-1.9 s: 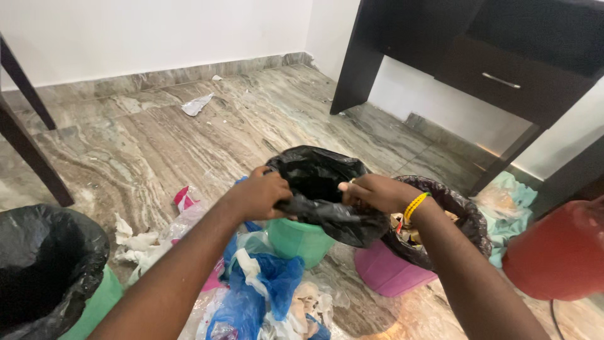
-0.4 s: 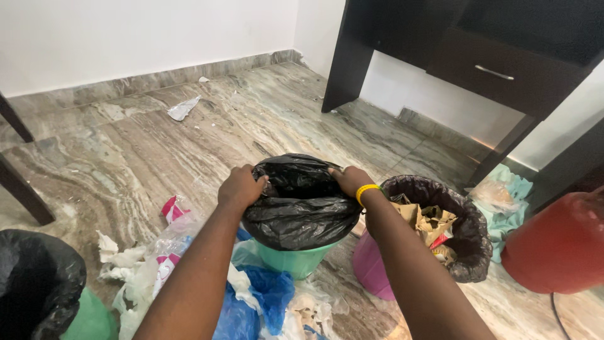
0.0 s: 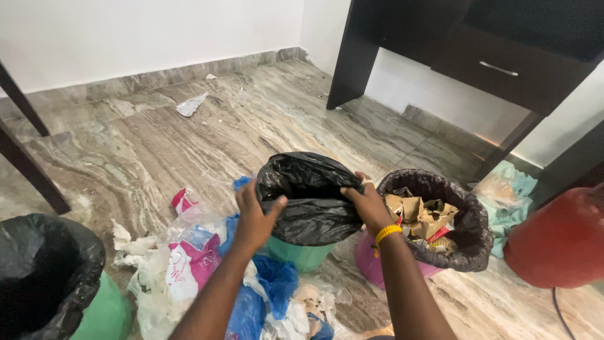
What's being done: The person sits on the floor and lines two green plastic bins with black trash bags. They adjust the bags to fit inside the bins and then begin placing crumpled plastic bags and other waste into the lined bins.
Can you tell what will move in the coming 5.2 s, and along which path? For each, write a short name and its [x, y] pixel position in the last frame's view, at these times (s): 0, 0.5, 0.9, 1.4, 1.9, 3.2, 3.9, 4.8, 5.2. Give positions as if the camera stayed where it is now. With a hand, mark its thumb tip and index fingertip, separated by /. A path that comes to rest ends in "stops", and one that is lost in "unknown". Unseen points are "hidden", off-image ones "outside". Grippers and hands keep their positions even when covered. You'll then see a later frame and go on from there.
small green plastic bin: [302, 234] [302, 234] [302, 234] [302, 234] [301, 228] [293, 255] [327, 294] [341, 269] [342, 277]
black trash bag: [308, 196] [311, 210] [306, 199] [304, 213] [302, 212] [294, 252] [326, 288] [338, 255] [341, 265]
left hand: [283, 200]/[253, 176] [282, 250]/[276, 227] [266, 238]/[267, 230] [253, 234]/[261, 243] [264, 212]/[254, 199] [236, 227]/[244, 209] [303, 241]/[316, 223] [306, 221]/[307, 204] [318, 231]/[307, 202]
right hand: [346, 191]/[356, 175] [352, 243]/[353, 232] [353, 235]/[356, 229] [352, 253]/[345, 250] [345, 233]/[344, 236] [358, 220]/[372, 203] [299, 243]/[303, 234] [300, 237]/[302, 236] [307, 252]/[309, 252]

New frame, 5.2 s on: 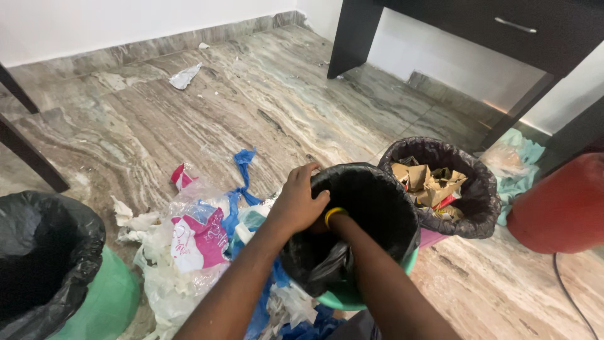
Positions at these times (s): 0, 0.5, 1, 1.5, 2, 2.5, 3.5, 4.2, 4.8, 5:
small green plastic bin: [351, 238] [363, 247] [351, 224] [332, 204] [320, 204] [324, 208] [333, 206] [325, 203] stops
black trash bag: [350, 229] [362, 233] [350, 213] [335, 202] [321, 195] [325, 206] [333, 203] [326, 198] stops
left hand: [327, 193]/[315, 165] [327, 202]/[324, 183] [303, 185]/[301, 174] [284, 183]/[273, 175] [266, 190]/[258, 188] [273, 193]/[266, 193] [300, 251]/[299, 242] [306, 235]/[294, 231] [307, 237]/[294, 225] [307, 240]/[291, 226]
right hand: [315, 218]/[317, 218] [315, 223]/[317, 224] [317, 218]/[319, 223] [343, 279]/[342, 261] [385, 237]/[374, 236] [402, 213]/[389, 208] [384, 223]/[390, 208] [377, 219]/[383, 204] [364, 254]/[370, 240] [359, 251]/[360, 247]

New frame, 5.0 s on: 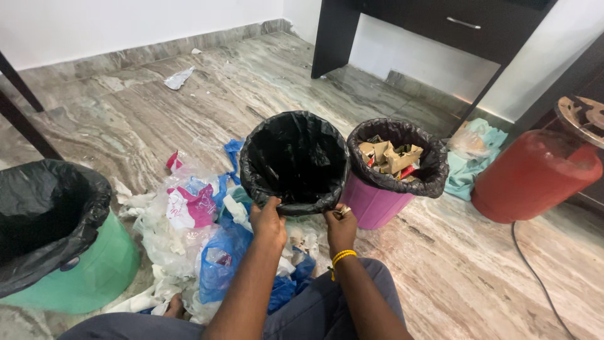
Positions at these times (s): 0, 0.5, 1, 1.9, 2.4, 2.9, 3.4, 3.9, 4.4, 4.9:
small green plastic bin: [294, 167] [294, 172] [284, 174] [288, 187] [286, 208] [299, 207] [293, 200] [297, 188] [295, 176] [291, 174]
black trash bag: [294, 162] [294, 168] [284, 171] [288, 185] [286, 207] [299, 206] [293, 199] [297, 187] [295, 173] [291, 172]
left hand: [279, 201]/[266, 191] [276, 202]/[266, 194] [261, 212]/[250, 202] [245, 209]/[233, 190] [237, 207]/[243, 191] [255, 186]/[263, 178] [252, 178]/[256, 162] [254, 179]/[236, 167] [258, 194]/[256, 193] [256, 201]/[254, 196]
right hand: [326, 210]/[327, 207] [328, 199]/[340, 190] [327, 198]/[341, 191] [340, 187]/[340, 175] [327, 186]/[352, 188] [310, 159]/[323, 154] [305, 155]/[317, 139] [313, 141]/[335, 139] [332, 145]/[347, 143] [330, 144]/[339, 134]

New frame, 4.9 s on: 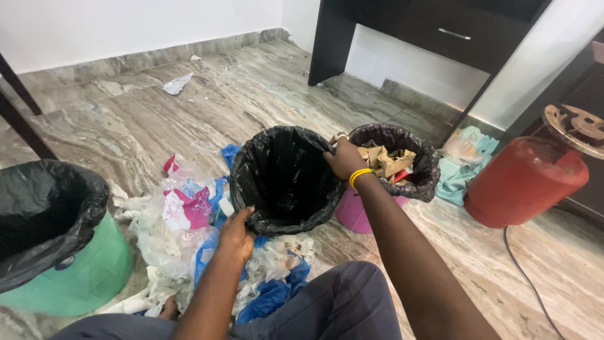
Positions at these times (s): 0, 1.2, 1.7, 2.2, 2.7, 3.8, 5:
small green plastic bin: [287, 181] [294, 184] [285, 184] [285, 178] [295, 189] [292, 190] [281, 194]
black trash bag: [287, 179] [295, 182] [285, 181] [285, 174] [295, 187] [292, 188] [281, 192]
left hand: [251, 208]/[250, 202] [253, 201]/[252, 199] [242, 209]/[227, 222] [281, 218]/[276, 219] [265, 219]/[259, 214] [255, 220]/[249, 210] [243, 222]/[240, 212]
right hand: [325, 152]/[334, 143] [340, 171]/[354, 168] [330, 172]/[341, 165] [331, 181]/[341, 172] [348, 175]/[348, 175] [343, 164]/[341, 178] [347, 191]/[341, 185]

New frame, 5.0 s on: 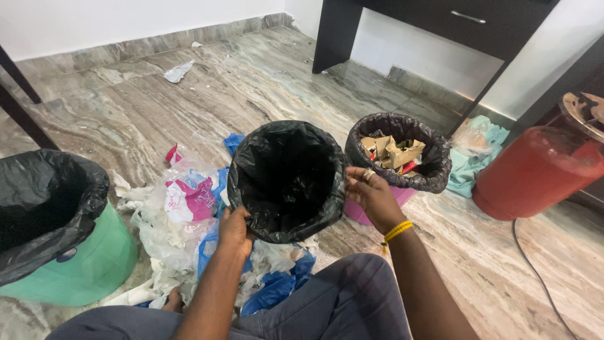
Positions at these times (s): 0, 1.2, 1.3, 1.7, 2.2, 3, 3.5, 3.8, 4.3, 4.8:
small green plastic bin: [286, 183] [293, 175] [294, 175] [296, 175] [309, 183] [330, 205] [301, 179] [256, 146] [182, 98] [78, 59]
black trash bag: [286, 181] [293, 173] [294, 173] [296, 173] [310, 181] [335, 212] [300, 176] [254, 144] [181, 96] [88, 48]
left hand: [248, 211]/[244, 201] [254, 204]/[249, 199] [255, 204]/[250, 198] [254, 201]/[250, 195] [265, 207]/[265, 201] [285, 201]/[287, 194] [255, 182]/[257, 178] [224, 170]/[225, 167] [164, 137]/[161, 133] [91, 214]/[59, 186]
right hand: [353, 180]/[348, 174] [352, 195]/[350, 183] [352, 192]/[349, 186] [356, 184]/[350, 188] [354, 189]/[372, 172] [308, 200]/[311, 196] [303, 155]/[301, 143] [323, 150]/[349, 120] [274, 127]/[280, 117] [190, 95]/[184, 90]

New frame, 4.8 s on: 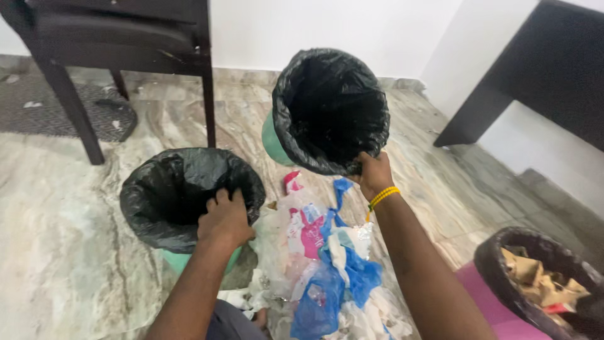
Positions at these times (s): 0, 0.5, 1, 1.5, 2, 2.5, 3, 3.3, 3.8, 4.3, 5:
small green plastic bin: [321, 118] [243, 145] [216, 194] [262, 183] [272, 181] [273, 171] [251, 164] [247, 167] stops
black trash bag: [330, 111] [245, 134] [216, 170] [266, 164] [275, 161] [275, 153] [255, 145] [254, 147] stops
large green bin with black liner: [193, 210] [143, 227] [89, 246] [159, 214] [166, 210] stops
pile of crumpled plastic bags and paper: [321, 264] [321, 264] [321, 264] [321, 264] [321, 264] [319, 267] [318, 266] [326, 257] [321, 267] [331, 279] [330, 279]
left hand: [248, 226]/[236, 193] [160, 261]/[174, 252] [114, 284]/[133, 271] [173, 250]/[192, 239] [246, 227]/[229, 182] [280, 186]/[289, 190] [273, 180]/[281, 176] [276, 182]/[284, 177] [298, 193]/[306, 190] [294, 262]/[277, 226] [304, 306]/[308, 263]
right hand: [358, 154]/[354, 147] [289, 161]/[290, 157] [260, 211]/[268, 189] [303, 205]/[309, 186] [329, 167]/[324, 178] [296, 229]/[304, 200] [302, 217]/[312, 216] [309, 208]/[313, 182] [300, 216]/[304, 212] [352, 236]/[353, 216] [350, 321]/[349, 297]

